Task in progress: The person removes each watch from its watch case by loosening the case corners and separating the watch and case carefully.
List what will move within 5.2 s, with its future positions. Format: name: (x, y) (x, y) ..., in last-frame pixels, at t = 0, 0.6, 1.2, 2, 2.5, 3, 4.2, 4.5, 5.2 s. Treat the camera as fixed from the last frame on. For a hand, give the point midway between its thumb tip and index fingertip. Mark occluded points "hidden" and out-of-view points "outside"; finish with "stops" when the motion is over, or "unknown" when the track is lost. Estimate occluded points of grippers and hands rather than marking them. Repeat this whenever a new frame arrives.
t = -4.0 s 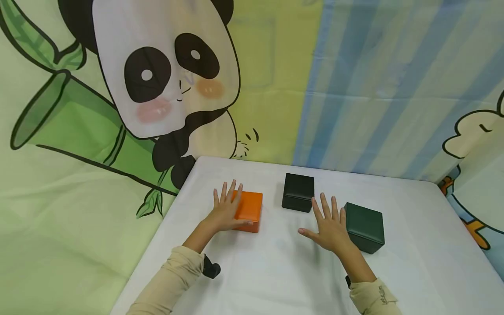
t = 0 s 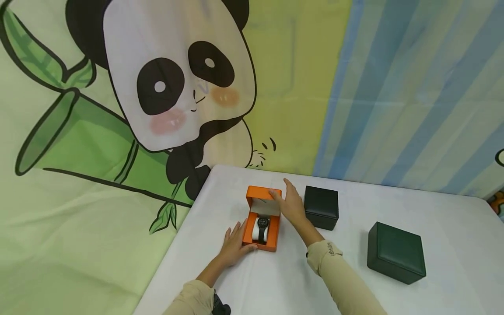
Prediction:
black wristwatch: (263, 225) (263, 225) (262, 227) (288, 225) (301, 229) (302, 227) (304, 223) (304, 224) (301, 228)
white watch cushion: (259, 231) (259, 231) (258, 233) (283, 229) (295, 233) (295, 230) (295, 224) (293, 225) (290, 228)
left hand: (250, 233) (249, 233) (249, 235) (264, 231) (291, 230) (291, 229) (291, 226) (290, 225) (285, 227)
right hand: (273, 185) (256, 228) (256, 232) (282, 230) (295, 234) (295, 230) (294, 222) (294, 224) (292, 229)

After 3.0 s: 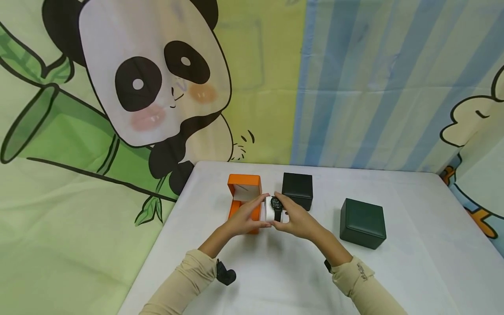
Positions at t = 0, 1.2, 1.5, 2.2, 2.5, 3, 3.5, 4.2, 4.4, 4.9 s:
black wristwatch: (276, 205) (277, 199) (277, 201) (274, 203) (274, 204) (269, 203) (263, 208) (262, 223) (263, 229) (263, 229)
white watch cushion: (272, 209) (271, 204) (270, 205) (267, 208) (266, 211) (258, 212) (246, 214) stops
left hand: (269, 210) (268, 206) (267, 206) (263, 208) (261, 209) (253, 212) (239, 213) (238, 214) (237, 214) (240, 210)
right hand: (272, 209) (270, 201) (270, 204) (268, 207) (268, 209) (265, 203) (260, 210) (258, 230) (260, 219) (245, 211)

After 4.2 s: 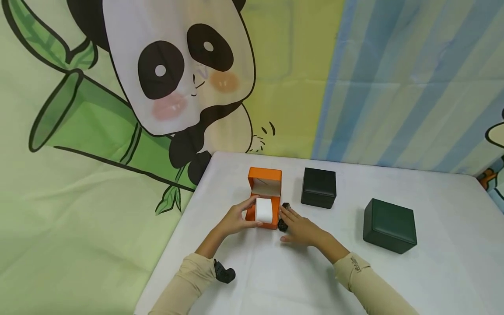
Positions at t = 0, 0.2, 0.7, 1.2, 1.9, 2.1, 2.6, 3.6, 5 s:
orange watch case: (264, 197) (264, 197) (264, 197) (264, 197) (264, 197) (264, 197) (264, 199) (265, 201) (263, 209)
right hand: (278, 227) (281, 216) (265, 208) (263, 210) (263, 210) (262, 212) (263, 213) (266, 186) (264, 215)

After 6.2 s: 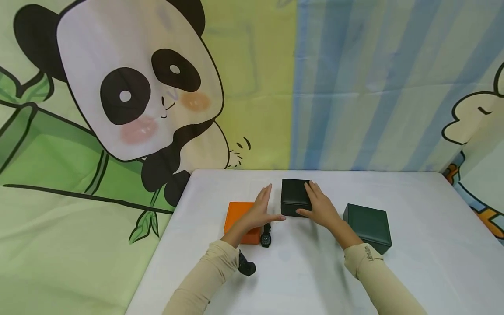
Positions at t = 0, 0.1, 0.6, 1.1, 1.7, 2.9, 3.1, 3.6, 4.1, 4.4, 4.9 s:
black watch case: (296, 198) (296, 198) (296, 197) (295, 197) (296, 197) (297, 193) (295, 190) stops
silver wristwatch: hidden hidden hidden hidden hidden (302, 204) (302, 204) (302, 204) (292, 201) (293, 202) (295, 195)
left hand: (276, 201) (283, 201) (286, 201) (284, 207) stops
right hand: (299, 198) (301, 199) (300, 204) (299, 203) (298, 198) (303, 171) (307, 164) (306, 192) (294, 199) (294, 197) (293, 194)

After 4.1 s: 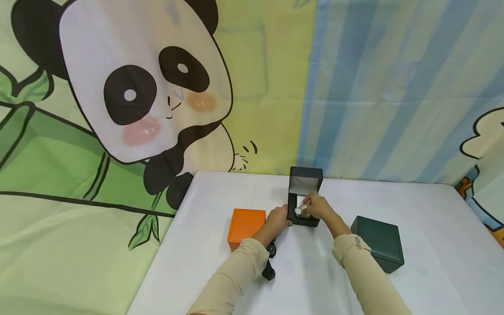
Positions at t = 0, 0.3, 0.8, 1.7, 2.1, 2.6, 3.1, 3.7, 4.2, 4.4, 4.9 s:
silver wristwatch: (299, 210) (300, 210) (302, 203) (310, 211) (310, 210) (313, 212) (316, 215) (317, 211) (319, 213) (319, 214) (317, 218)
left hand: (289, 219) (289, 218) (289, 217) (306, 210) (306, 209) (305, 211) (304, 213) (302, 211) (302, 212) (302, 213) (298, 214)
right hand: (301, 208) (302, 206) (300, 202) (306, 211) (305, 209) (306, 211) (307, 213) (308, 211) (308, 213) (309, 214) (308, 217)

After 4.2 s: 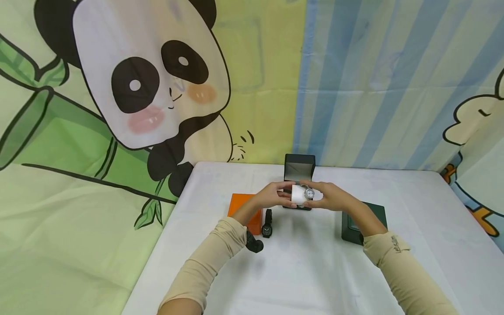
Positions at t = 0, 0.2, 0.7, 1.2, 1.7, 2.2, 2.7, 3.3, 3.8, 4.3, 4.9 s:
silver wristwatch: (310, 193) (310, 194) (308, 198) (317, 191) (324, 195) (321, 198) (320, 199) (323, 213) (320, 206) stops
white watch cushion: (298, 194) (299, 195) (296, 197) (292, 194) (290, 196) (286, 198) (284, 197) (285, 199) (288, 195) (298, 192) (298, 192)
left hand: (295, 194) (295, 195) (292, 196) (287, 194) (285, 196) (281, 197) (278, 197) (280, 198) (283, 195) (295, 192) (294, 193)
right hand: (300, 194) (301, 195) (300, 198) (311, 196) (318, 197) (317, 198) (319, 199) (323, 212) (321, 203) (299, 192) (298, 193)

